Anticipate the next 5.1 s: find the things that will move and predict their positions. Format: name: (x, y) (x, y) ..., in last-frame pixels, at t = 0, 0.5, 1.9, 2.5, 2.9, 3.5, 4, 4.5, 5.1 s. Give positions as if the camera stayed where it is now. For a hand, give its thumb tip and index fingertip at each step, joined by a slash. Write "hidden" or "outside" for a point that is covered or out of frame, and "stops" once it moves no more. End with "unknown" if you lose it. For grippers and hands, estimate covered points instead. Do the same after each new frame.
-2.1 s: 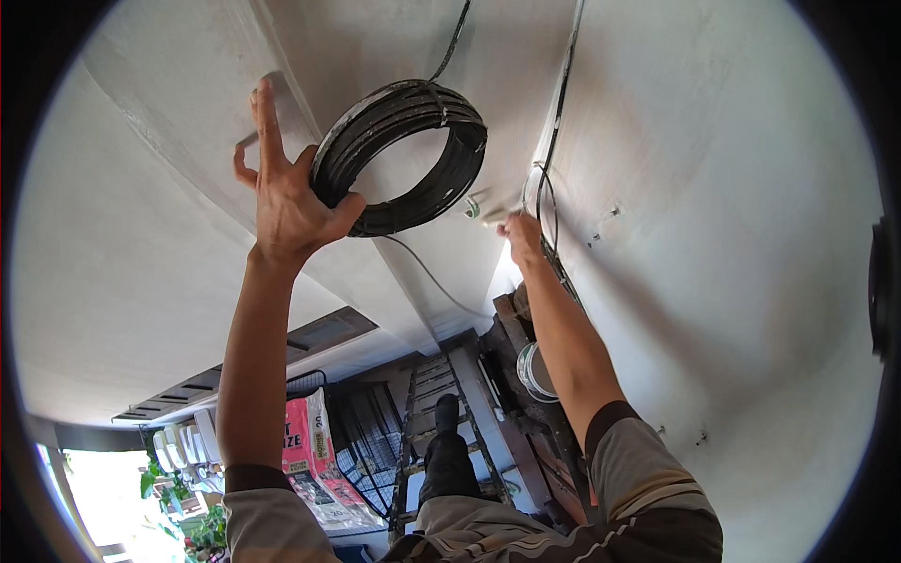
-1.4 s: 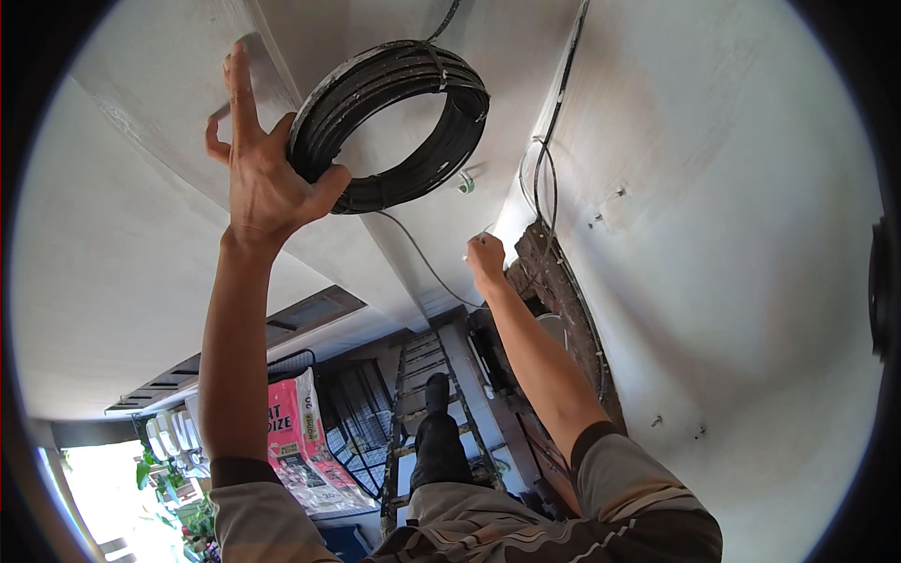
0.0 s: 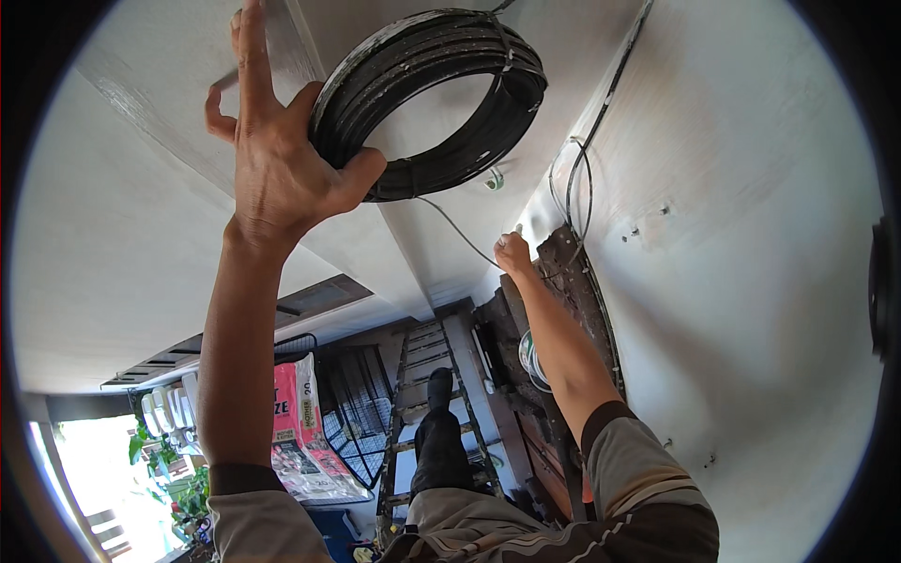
white paintbrush: (515, 232) (525, 205) (545, 176) (566, 141) (634, 36) (598, 105) outside hidden (590, 128)
left hand: (361, 143)/(347, 88) (351, 144)/(345, 78) (357, 145)/(340, 88) (355, 142)/(344, 94) (361, 147)/(343, 103) (360, 149)/(346, 98) (354, 147)/(337, 101) (355, 155)/(332, 117) (361, 148)/(343, 101)
right hand: (496, 241)/(501, 246) (501, 240)/(496, 238) (523, 221)/(516, 217) (537, 176)/(533, 169) (593, 112)/(586, 103) (610, 86)/(598, 99) (603, 75)/(596, 65) unknown

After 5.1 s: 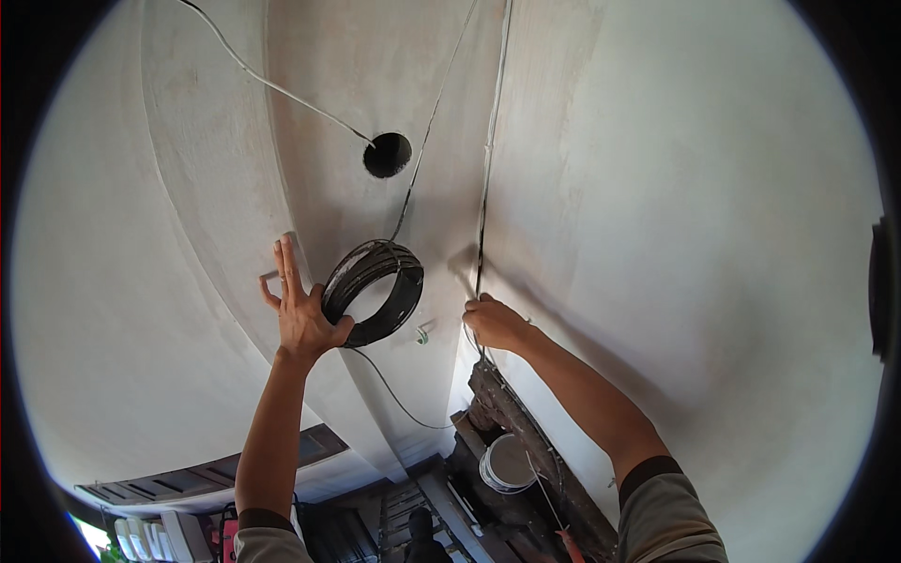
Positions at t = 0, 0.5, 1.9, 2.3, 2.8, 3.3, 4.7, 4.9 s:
coil of black cable: (372, 293) hidden (367, 310) (367, 316) (361, 317) (364, 313) (371, 309) (371, 308)
white paintbrush: (472, 286) (539, 10) (447, 317) (472, 160) (433, 323) (446, 215) (454, 351) (457, 353)
right hand: (477, 321)/(476, 324) (549, 46)/(544, 47) (472, 342)/(472, 344) (475, 239)/(474, 243) (455, 332)/(454, 336) (459, 282)/(460, 283) (460, 380)/(462, 380) (467, 375)/(468, 376)

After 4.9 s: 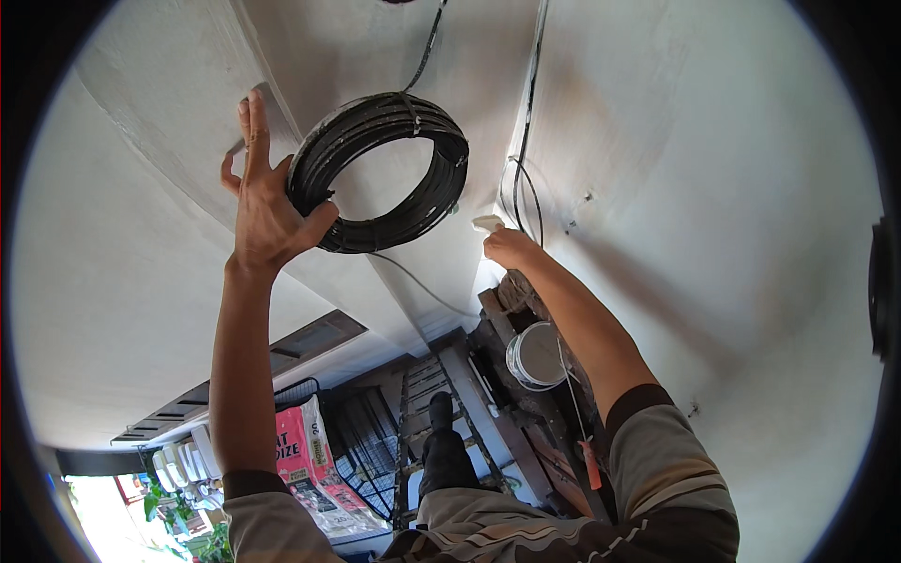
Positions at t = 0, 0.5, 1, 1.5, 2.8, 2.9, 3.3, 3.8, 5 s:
coil of black cable: (377, 173) (376, 172) (378, 171) (410, 164) (511, 162) (508, 162) (516, 162) (503, 155) (496, 149)
white paintbrush: (489, 225) (503, 98) (594, 175) (624, 437) (654, 464) stops
left hand: (316, 205)/(310, 166) (316, 204)/(309, 167) (318, 202)/(309, 167) (365, 202)/(340, 174) (550, 218)/(507, 191) (550, 216)/(506, 185) (564, 217)/(527, 180) (549, 203)/(522, 170) (542, 198)/(511, 165)
right hand: (499, 253)/(500, 253) (538, 117)/(539, 118) (590, 274)/(583, 269) (652, 467)/(653, 471) (688, 475)/(692, 455) stops

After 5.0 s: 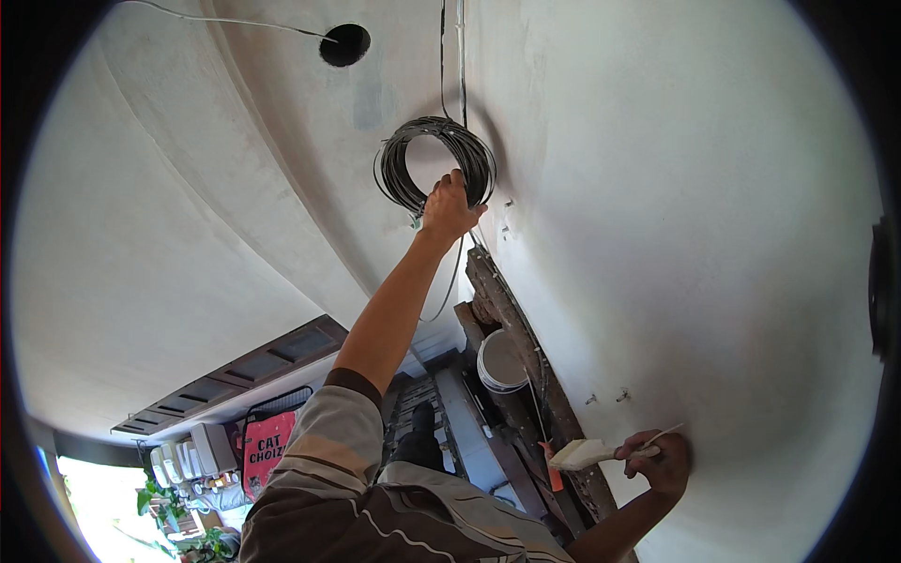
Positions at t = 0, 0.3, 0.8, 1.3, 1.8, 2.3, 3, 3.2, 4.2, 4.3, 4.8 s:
white paintbrush: (590, 455) (590, 454) (590, 455) (590, 454) (590, 454) (590, 455) (592, 458) (592, 452) (495, 393) (514, 394) (505, 377)
left hand: (483, 208)/(456, 182) (485, 208)/(459, 182) (488, 206)/(463, 179) (486, 204)/(460, 178) (486, 203)/(460, 176) (480, 215)/(462, 179) (452, 433)/(450, 426) (452, 437)/(444, 436) (493, 417)/(506, 417) (512, 420)/(520, 424) (511, 420)/(516, 423)
right hand: (630, 462)/(631, 443) (629, 463)/(631, 442) (628, 464)/(629, 442) (627, 464)/(628, 443) (628, 466)/(628, 443) (628, 464)/(629, 443) (631, 459)/(631, 438) (631, 454)/(632, 436) (498, 456)/(495, 434) (505, 455)/(508, 436) (520, 441)/(530, 425)

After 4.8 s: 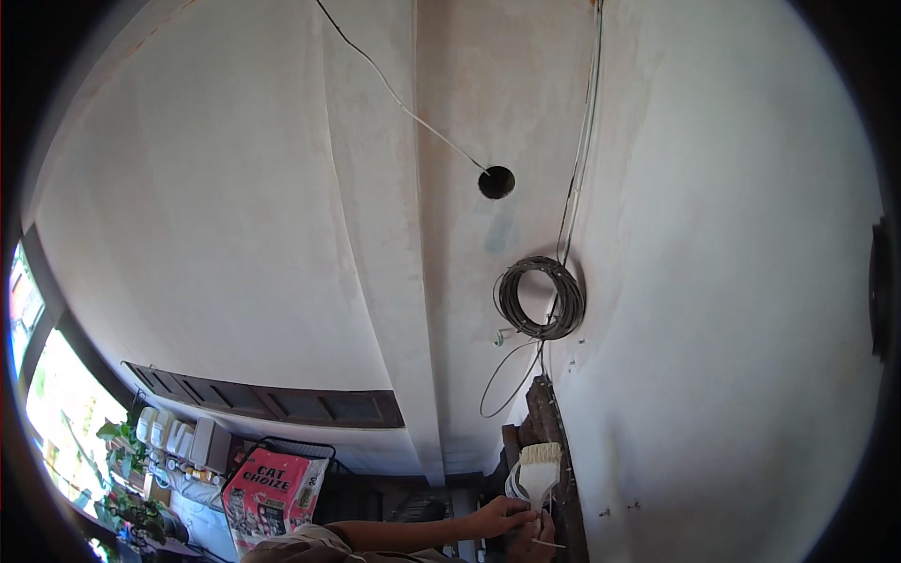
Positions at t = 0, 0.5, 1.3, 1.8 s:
white paintbrush: (539, 477) (562, 471) (420, 276) (416, 164)
left hand: (533, 513)/(534, 520) (472, 407)/(469, 398) (394, 525)/(390, 522) (393, 528)/(390, 524)
right hand: (533, 534)/(546, 522) (569, 525)/(577, 520) (437, 320)/(432, 294) (452, 210)/(445, 185)

